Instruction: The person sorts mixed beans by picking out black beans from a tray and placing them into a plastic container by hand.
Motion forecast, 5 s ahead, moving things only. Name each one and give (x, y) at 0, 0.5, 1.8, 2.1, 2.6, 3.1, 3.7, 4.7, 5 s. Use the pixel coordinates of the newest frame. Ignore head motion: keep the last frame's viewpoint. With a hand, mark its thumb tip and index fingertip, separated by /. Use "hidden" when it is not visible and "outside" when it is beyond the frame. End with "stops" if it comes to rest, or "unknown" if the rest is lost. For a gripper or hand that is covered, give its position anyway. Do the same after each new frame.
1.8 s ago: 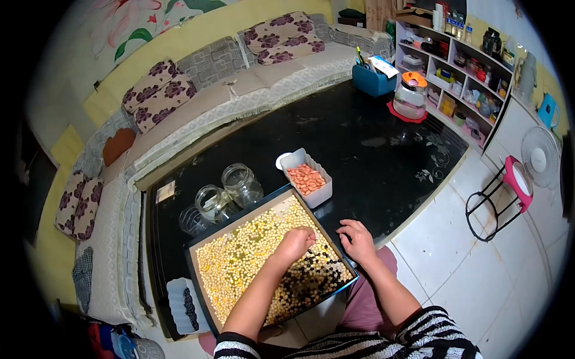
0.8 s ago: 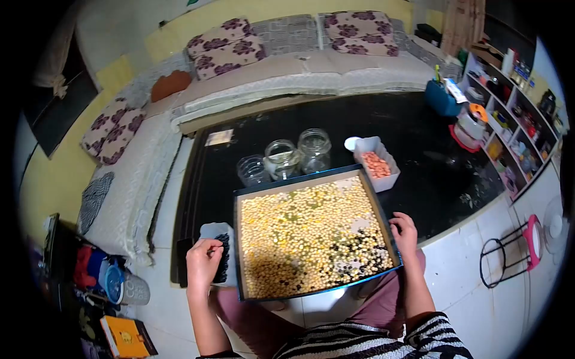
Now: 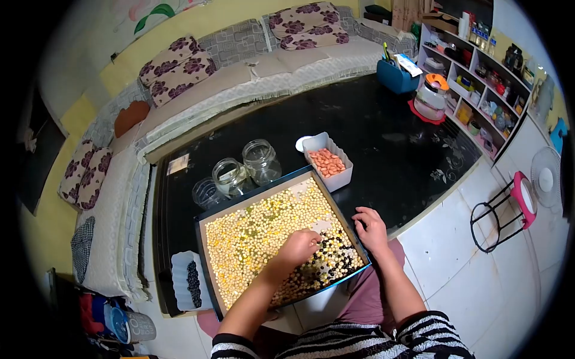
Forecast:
pinch of black beans: (318, 241) (314, 240) (321, 232) (311, 236) (181, 272) hidden hidden hidden hidden
pinch of black beans: hidden hidden hidden hidden hidden hidden (322, 231) (320, 242) (320, 244)
left hand: (318, 247)/(319, 241) (313, 242)/(314, 242) (318, 236)/(318, 234) (312, 238)/(313, 236) (181, 274)/(180, 269) (203, 271)/(203, 266) (321, 233)/(323, 229) (319, 245)/(321, 240) (318, 247)/(319, 245)

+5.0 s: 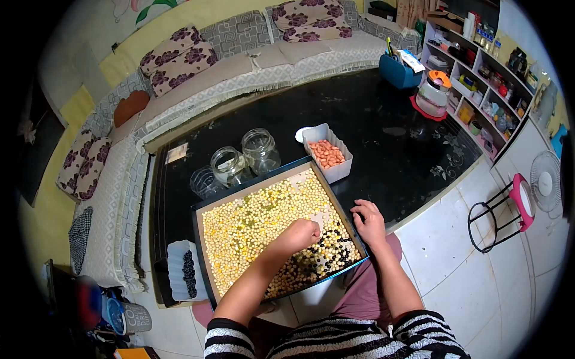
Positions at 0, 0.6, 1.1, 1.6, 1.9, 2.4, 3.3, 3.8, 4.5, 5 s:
pinch of black beans: (317, 236) (311, 237) (244, 239) (179, 266) hidden hidden hidden hidden hidden hidden
pinch of black beans: hidden hidden hidden hidden hidden (294, 246) (301, 244) (305, 251) (279, 248) (178, 271)
left hand: (315, 239)/(316, 236) (310, 239)/(310, 236) (248, 244)/(247, 238) (179, 269)/(178, 264) (226, 259)/(226, 253) (291, 249)/(295, 241) (301, 246)/(303, 243) (303, 256)/(306, 249) (280, 250)/(283, 247) (181, 274)/(179, 267)

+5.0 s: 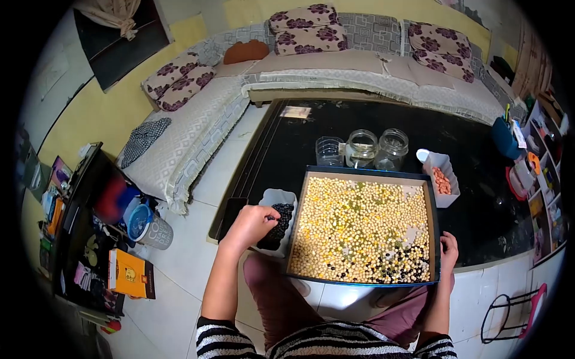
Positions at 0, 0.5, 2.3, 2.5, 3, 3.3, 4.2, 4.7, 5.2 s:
pinch of black beans: hidden hidden (392, 247) (392, 249) (392, 249) (394, 250) (303, 207) hidden hidden
left hand: (274, 222)/(276, 215) (332, 234)/(335, 229) (388, 249)/(391, 247) (389, 249)/(392, 247) (389, 252)/(390, 251) (393, 249)/(395, 248) (309, 212)/(311, 208) (290, 217)/(292, 213) (389, 251)/(391, 249)

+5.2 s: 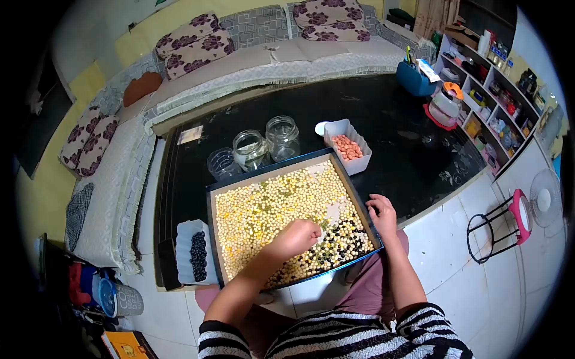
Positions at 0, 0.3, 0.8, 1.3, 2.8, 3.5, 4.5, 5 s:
pinch of black beans: hidden hidden hidden hidden hidden (333, 234) (333, 234) (229, 235)
left hand: (314, 238)/(317, 235) (323, 239)/(326, 236) (317, 240)/(319, 240) (326, 234)/(329, 231) (295, 233)/(297, 229) (329, 235)/(331, 232) (330, 236)/(328, 235) (232, 235)/(229, 231)

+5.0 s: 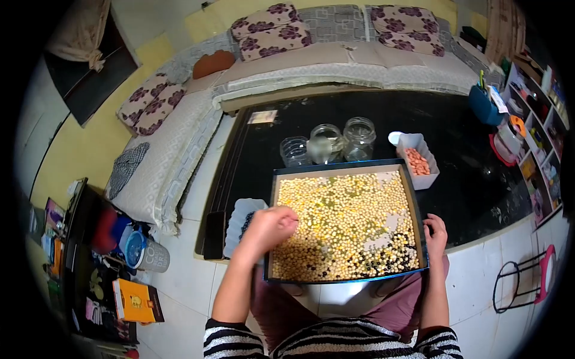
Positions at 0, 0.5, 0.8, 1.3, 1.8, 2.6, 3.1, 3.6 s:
pinch of black beans: hidden hidden hidden (389, 245) (386, 244) (390, 239) (281, 226) hidden
left hand: (295, 222)/(294, 218) (253, 229)/(251, 226) (323, 236)/(322, 233) (388, 244)/(391, 242) (383, 246)/(383, 246) (389, 239)/(388, 237) (282, 228)/(283, 223) (260, 229)/(259, 222)

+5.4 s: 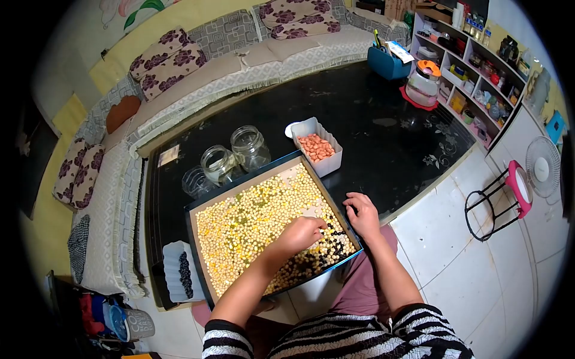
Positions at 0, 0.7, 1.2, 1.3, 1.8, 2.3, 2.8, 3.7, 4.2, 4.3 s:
pinch of black beans: (322, 230) (234, 251) hidden hidden hidden hidden hidden hidden hidden hidden
pinch of black beans: hidden hidden hidden hidden (299, 243) (302, 242) (325, 223) (237, 242) hidden hidden
left hand: (320, 233)/(322, 228) (237, 255)/(235, 250) (179, 270)/(176, 267) (187, 266)/(184, 263) (297, 246)/(297, 242) (302, 243)/(299, 243) (323, 225)/(326, 220) (241, 245)/(240, 243) (178, 275)/(176, 272) (182, 271)/(180, 268)

